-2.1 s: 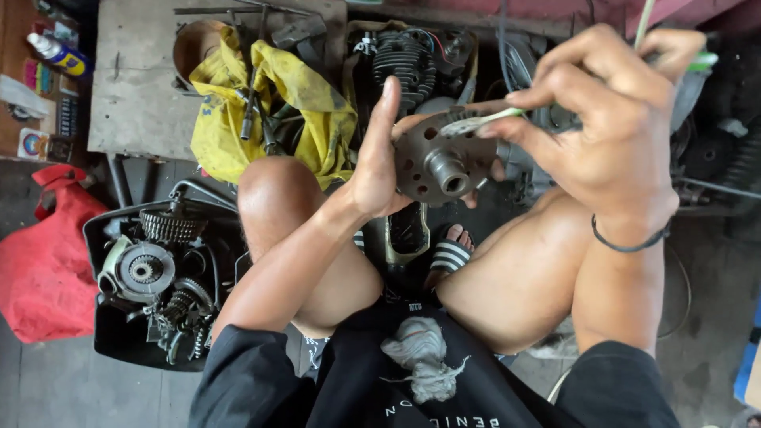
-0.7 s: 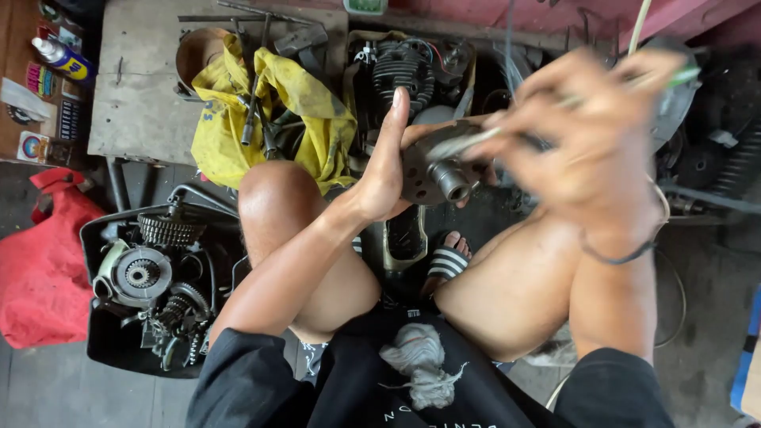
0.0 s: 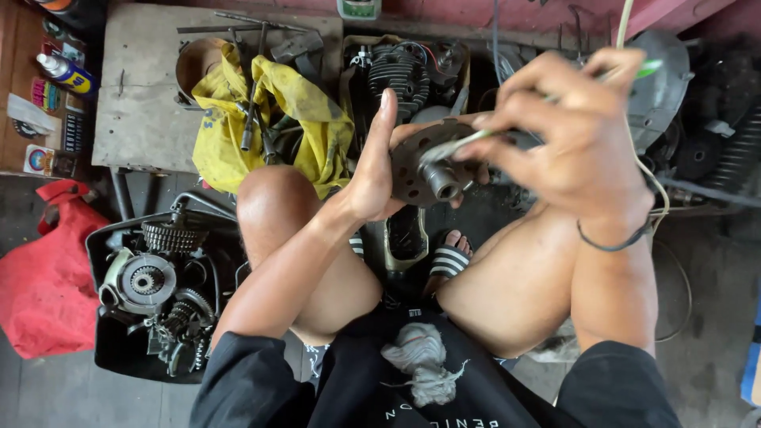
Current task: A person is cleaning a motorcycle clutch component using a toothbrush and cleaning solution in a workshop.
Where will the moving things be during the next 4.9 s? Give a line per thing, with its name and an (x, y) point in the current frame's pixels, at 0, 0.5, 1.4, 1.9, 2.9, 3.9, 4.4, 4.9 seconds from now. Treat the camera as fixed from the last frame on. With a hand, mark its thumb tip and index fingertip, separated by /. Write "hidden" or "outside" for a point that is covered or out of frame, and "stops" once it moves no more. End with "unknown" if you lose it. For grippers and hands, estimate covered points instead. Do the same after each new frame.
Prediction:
round metal clutch plate with holes: (433, 165) (433, 166) (433, 174) (433, 168) (433, 161) (375, 107) (358, 98) (365, 98)
green and white toothbrush: (487, 134) (482, 135) (492, 137) (492, 132) (506, 115) (470, 144) (664, 26) (657, 16)
gray hanging cable: (684, 185) (684, 185) (684, 185) (684, 185) (684, 185) (684, 185) (742, 124) (733, 129)
left hand: (383, 94)/(488, 122) (389, 93)/(485, 130) (394, 94)/(492, 135) (389, 94)/(489, 124) (402, 96)/(485, 98) (314, 71)/(378, 20) (294, 62)/(354, 9) (304, 62)/(363, 10)
right hand: (455, 156)/(484, 142) (451, 159)/(477, 137) (468, 154)/(495, 137) (466, 151)/(494, 131) (460, 141)/(492, 118) (439, 156)/(428, 146) (644, 23)/outside unknown

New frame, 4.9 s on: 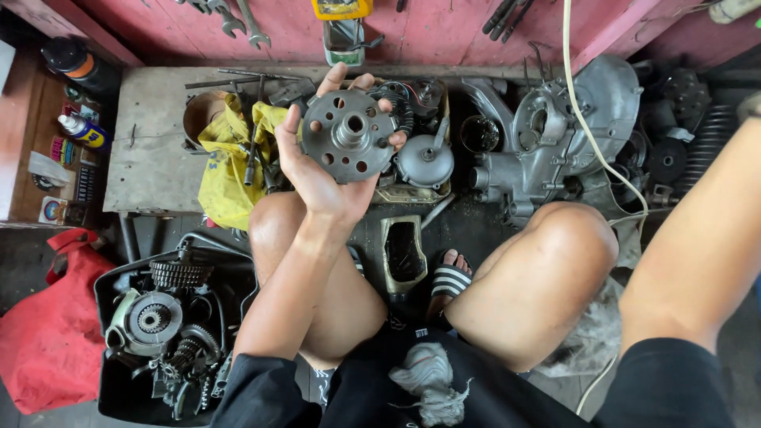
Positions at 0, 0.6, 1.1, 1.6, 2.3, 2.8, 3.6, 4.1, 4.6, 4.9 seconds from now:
round metal clutch plate with holes: (350, 134) (349, 139) (349, 139) (373, 138) (407, 160) (353, 131) (350, 133) (359, 133) (351, 131) (352, 134)
green and white toothbrush: (591, 48) (582, 40) (414, 140) (430, 183) (483, 127) (552, 87) (468, 123) (449, 126) (401, 167) (393, 183)
gray hanging cable: (670, 134) (664, 140) (555, 168) (555, 168) (555, 168) (664, 173) (575, 161) stops
left hand: (294, 108)/(342, 63) (289, 113)/(341, 66) (295, 112)/(343, 63) (313, 113)/(369, 82) (357, 121)/(421, 90) (297, 113)/(357, 73) (291, 116)/(354, 72) (300, 116)/(356, 71) (294, 119)/(346, 69) (294, 121)/(348, 69)

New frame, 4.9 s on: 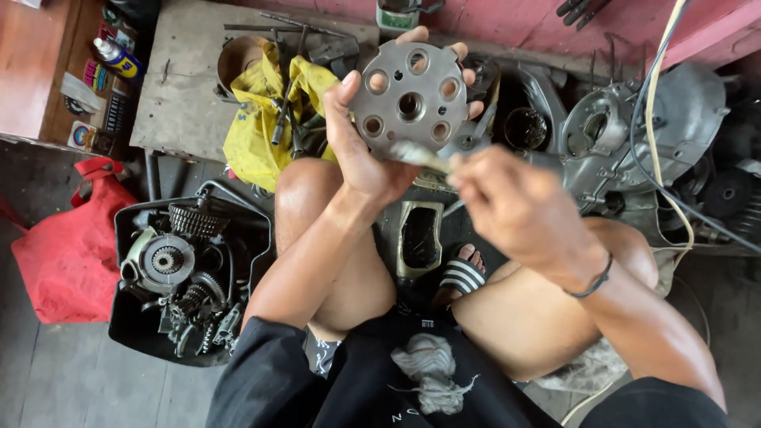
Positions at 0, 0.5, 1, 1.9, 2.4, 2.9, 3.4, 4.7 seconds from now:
green and white toothbrush: (445, 165) (468, 142) (487, 129) (471, 144) (489, 138) (481, 138) (468, 144) (484, 136)
left hand: (351, 79)/(420, 26) (353, 78)/(422, 25) (355, 81)/(425, 29) (344, 76)/(414, 24) (339, 73)/(409, 19) (347, 78)/(417, 23) (357, 80)/(428, 30) (359, 83)/(437, 42)
right hand: (473, 172)/(473, 167) (484, 155)/(486, 148) (490, 153)/(490, 145) (485, 159)/(489, 154) (494, 158)/(497, 150) (484, 157)/(489, 159) (477, 159)/(483, 156) (498, 145)/(507, 137)

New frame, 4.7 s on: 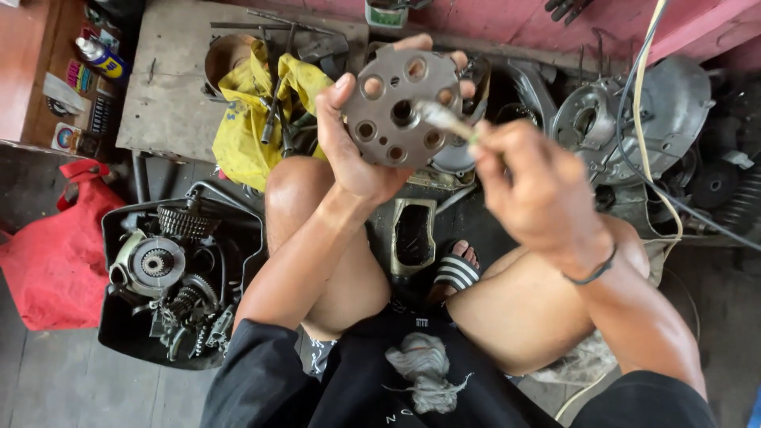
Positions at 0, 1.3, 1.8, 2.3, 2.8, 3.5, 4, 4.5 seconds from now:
green and white toothbrush: (471, 133) (482, 114) (484, 114) (474, 121) (465, 133) (474, 122) (486, 114) (480, 125)
left hand: (342, 82)/(420, 39) (351, 89)/(429, 46) (349, 91)/(424, 46) (346, 91)/(426, 46) (348, 90)/(428, 46) (347, 90)/(424, 43) (346, 88)/(426, 42) (323, 79)/(399, 25)

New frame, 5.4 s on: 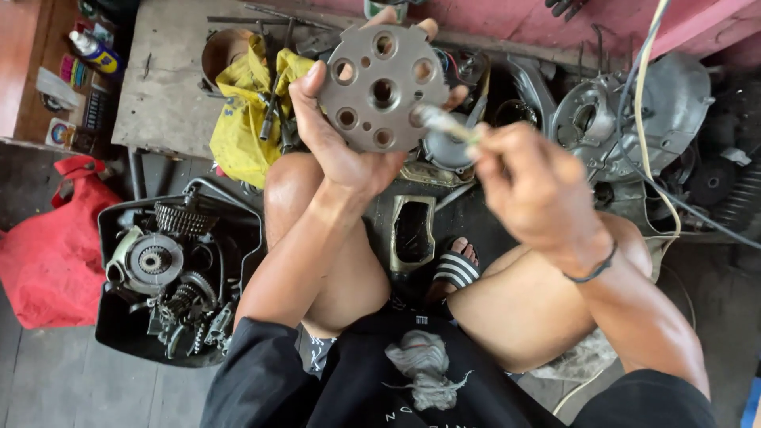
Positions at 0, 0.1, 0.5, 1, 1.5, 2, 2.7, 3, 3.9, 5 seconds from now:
round metal clutch plate with holes: (382, 89) (388, 92) (403, 95) (403, 96) (405, 97) (408, 94) (412, 101) (409, 98) (410, 96) (433, 112)
green and white toothbrush: (468, 136) (459, 145) (446, 141) (432, 154) (434, 153) (426, 161) (427, 166) (433, 159) (439, 154) (446, 145)
left hand: (316, 68)/(388, 13) (318, 68)/(392, 12) (340, 77)/(413, 24) (344, 78)/(409, 24) (348, 77)/(408, 31) (349, 72)/(413, 20) (357, 68)/(414, 30) (358, 64)/(411, 27) (355, 60)/(407, 25) (388, 74)/(442, 53)
right hand: (472, 151)/(483, 151) (473, 155)/(481, 149) (465, 158)/(472, 153) (452, 167)/(453, 156) (447, 168)/(453, 169) (447, 175)/(449, 163) (450, 171)/(453, 167) (453, 169)/(458, 161) (454, 171)/(457, 160) (455, 156)/(464, 147)

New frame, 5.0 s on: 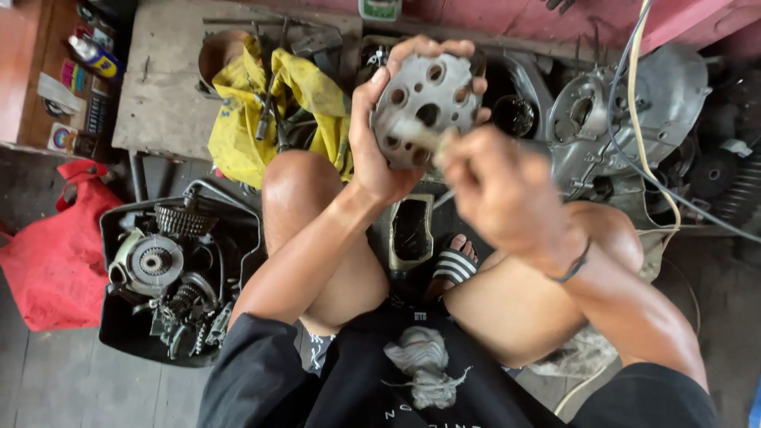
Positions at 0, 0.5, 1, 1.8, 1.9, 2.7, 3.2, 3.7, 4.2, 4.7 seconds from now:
round metal clutch plate with holes: (426, 111) (432, 117) (438, 122) (425, 109) (415, 107) (390, 96) (371, 86) stops
green and white toothbrush: (440, 144) (454, 121) (465, 117) (448, 135) (423, 164) (414, 168) (425, 164) (438, 144) (452, 134) (449, 132)
left hand: (380, 74)/(433, 52) (393, 83)/(445, 59) (401, 90)/(453, 64) (382, 73)/(432, 47) (374, 67)/(422, 42) (341, 58)/(386, 24) (312, 54)/(358, 13) (302, 54)/(348, 16) stops
right hand: (449, 154)/(458, 145) (460, 142)/(468, 136) (467, 138)/(478, 128) (457, 157)/(461, 148) (450, 170)/(452, 167) (441, 172)/(445, 170) (447, 162)/(456, 169) (451, 157)/(456, 150) (457, 152)/(463, 150) (458, 148)/(470, 152)

